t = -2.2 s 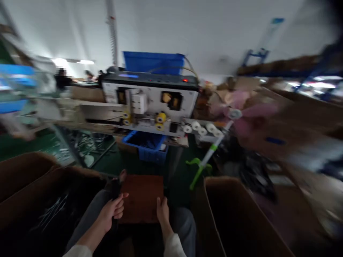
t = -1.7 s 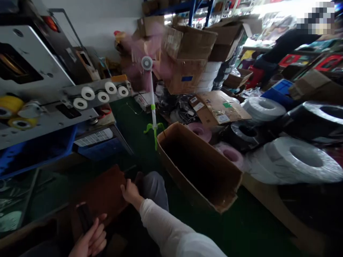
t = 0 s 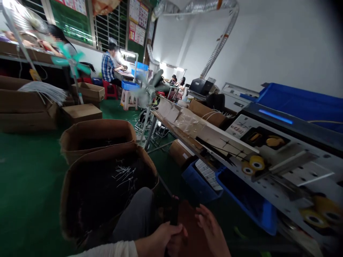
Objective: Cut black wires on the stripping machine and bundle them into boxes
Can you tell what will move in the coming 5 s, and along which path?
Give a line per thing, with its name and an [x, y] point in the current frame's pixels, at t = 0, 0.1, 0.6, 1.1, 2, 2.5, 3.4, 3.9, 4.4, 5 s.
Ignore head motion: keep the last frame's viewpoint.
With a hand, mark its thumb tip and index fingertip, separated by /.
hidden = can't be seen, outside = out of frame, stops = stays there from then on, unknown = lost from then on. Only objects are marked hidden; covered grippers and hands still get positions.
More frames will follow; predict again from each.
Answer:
bundle of cut black wires: [173, 221] [173, 221] [173, 225] [171, 220] [169, 217] [163, 206] [190, 234] [191, 237] [185, 238] [187, 245]
left hand: [183, 226]/[184, 235] [182, 226]/[184, 235] [183, 222]/[184, 232] [178, 216]/[179, 225] [176, 215]/[177, 223] [173, 204]/[174, 211] [196, 234]/[204, 240] [199, 241]/[207, 246] [197, 252]/outside outside
right hand: [202, 216]/[201, 206] [204, 215]/[203, 206] [219, 193]/[217, 185] [224, 163]/[224, 162] [228, 152]/[225, 154] [220, 198]/[213, 193] [204, 211]/[208, 188] [201, 214]/[199, 202] [213, 235]/[207, 237] [209, 246]/[205, 255]

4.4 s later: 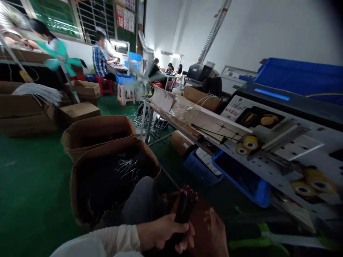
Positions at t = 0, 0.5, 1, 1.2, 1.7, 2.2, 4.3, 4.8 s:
bundle of cut black wires: [182, 216] [186, 222] [187, 225] [184, 221] [193, 188] [141, 194] [144, 189] hidden
left hand: [191, 225]/[193, 235] [194, 239]/[196, 247] [197, 248]/outside [195, 234]/[194, 243] [231, 209]/[230, 204] [117, 159]/[122, 158] unknown
right hand: [209, 212]/[205, 215] [207, 222]/[204, 230] [206, 222]/[204, 227] unknown

